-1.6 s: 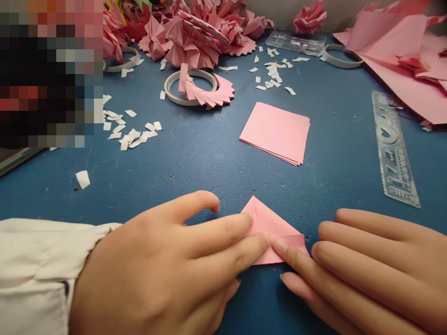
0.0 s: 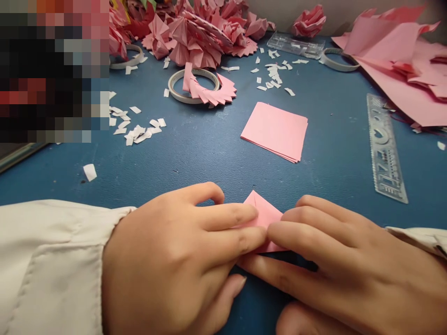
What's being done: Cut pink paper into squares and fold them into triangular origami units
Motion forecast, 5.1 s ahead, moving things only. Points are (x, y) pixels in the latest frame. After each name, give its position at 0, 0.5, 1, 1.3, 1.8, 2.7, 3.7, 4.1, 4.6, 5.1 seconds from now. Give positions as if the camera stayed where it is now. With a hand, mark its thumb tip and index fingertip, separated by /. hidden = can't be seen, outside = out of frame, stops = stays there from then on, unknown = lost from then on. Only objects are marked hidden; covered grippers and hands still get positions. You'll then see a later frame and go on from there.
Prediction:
left hand: (253, 265)/(269, 261) (247, 245)/(263, 256) (248, 252)/(238, 280) (245, 268)/(233, 257) (218, 221)/(218, 258) (218, 215)/(207, 252) (216, 200)/(204, 236) (240, 251)/(245, 238) (277, 278)/(272, 232) (257, 252)/(241, 242)
right hand: (261, 317)/(235, 251) (265, 304)/(242, 263) (298, 262)/(308, 290) (285, 245)/(282, 249) (286, 275)/(301, 257) (281, 224)/(309, 253) (280, 225)/(305, 254) (287, 225)/(309, 257) (287, 235)/(291, 250) (287, 245)/(288, 256)

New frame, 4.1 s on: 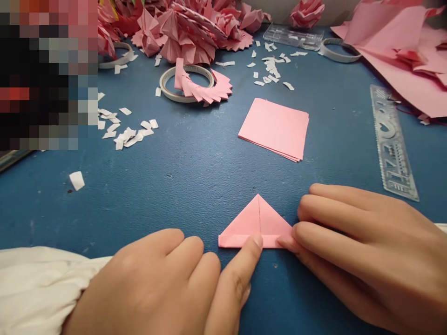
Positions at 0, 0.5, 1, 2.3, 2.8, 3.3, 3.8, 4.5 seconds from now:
left hand: (240, 264)/(246, 246) (281, 290)/(275, 240) (259, 267)/(242, 251) (221, 275)/(245, 250) (206, 275)/(227, 261) (209, 272)/(219, 274) (222, 266)/(242, 258) (211, 259)/(240, 261)
right hand: (291, 232)/(316, 265) (292, 243)/(297, 260) (292, 254)/(293, 266) (290, 269)/(283, 271) (295, 274)/(277, 261) (297, 267)/(308, 286) (292, 274)/(282, 268) (299, 271)/(290, 282)

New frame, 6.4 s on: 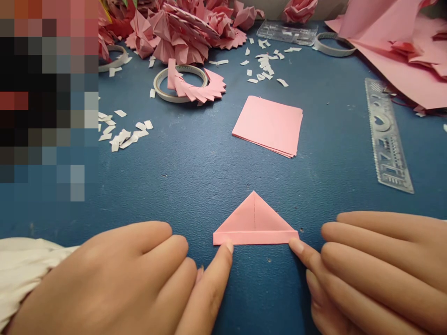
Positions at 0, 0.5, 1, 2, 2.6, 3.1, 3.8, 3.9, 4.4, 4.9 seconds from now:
right hand: (296, 250)/(330, 301) (297, 256)/(333, 303) (280, 334)/(299, 280) (286, 271)/(270, 266) (300, 252)/(294, 273) (309, 254)/(345, 306) (301, 257)/(321, 292) (297, 254)/(320, 291) (287, 234)/(280, 233) (290, 226)/(283, 228)

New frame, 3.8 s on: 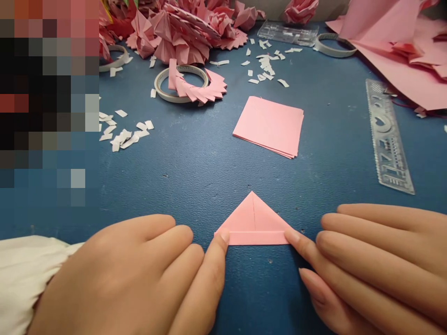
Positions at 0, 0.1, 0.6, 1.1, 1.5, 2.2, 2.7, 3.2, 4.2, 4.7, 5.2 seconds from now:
folded pink paper triangle: (254, 222) (253, 222) (255, 222) (255, 222) (253, 222) (252, 228) (252, 229) (254, 225) (252, 226) (252, 226) (283, 243)
left hand: (192, 261)/(215, 264) (192, 262)/(212, 269) (226, 253)/(248, 233) (232, 256)/(249, 239) (235, 252)/(251, 240) (245, 275)/(254, 264) (246, 274)/(252, 260) (240, 262)/(249, 246) (244, 289)/(227, 256) (242, 280)/(224, 252) unknown
right hand: (302, 258)/(322, 293) (298, 255)/(321, 292) (288, 234)/(280, 233) (291, 227)/(283, 229) (289, 222)/(270, 220) (290, 247)/(286, 258) (298, 238)/(286, 250) (285, 222)/(283, 231) (322, 249)/(282, 245) (283, 238)/(274, 228) (299, 244)/(294, 248)

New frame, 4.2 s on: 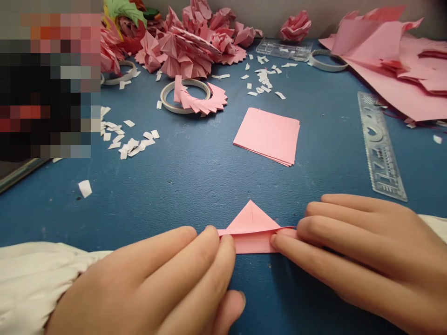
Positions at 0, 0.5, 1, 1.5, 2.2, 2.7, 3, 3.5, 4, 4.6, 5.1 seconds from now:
folded pink paper triangle: (252, 231) (252, 231) (281, 247) (292, 274) (292, 309) (288, 331) outside (315, 283) (263, 231) (259, 227) (260, 228)
left hand: (245, 290)/(230, 260) (243, 281)/(227, 256) (252, 256)/(251, 245) (293, 249)/(296, 304) (286, 275)/(289, 330) (284, 274)/(283, 334) (299, 297)/outside (265, 287)/(269, 325) (222, 232)/(221, 260) (235, 236)/(233, 245) (248, 247)/(236, 247)
right hand: (317, 253)/(281, 250) (283, 244)/(273, 234) (297, 248)/(292, 252) (331, 268)/(291, 255) (309, 302)/(296, 305) (292, 277)/(309, 307) (297, 300)/(308, 331) (309, 275)/(317, 297) (280, 223)/(297, 244) (285, 215)/(303, 241) (285, 215)/(316, 249)

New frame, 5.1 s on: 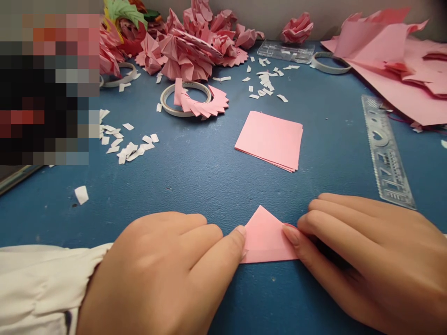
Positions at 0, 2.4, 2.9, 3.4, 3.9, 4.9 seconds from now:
left hand: (252, 263)/(239, 259) (241, 249)/(242, 249) (241, 255)/(242, 253) (266, 271)/(256, 241) (245, 269)/(244, 253) (238, 270)/(236, 265)

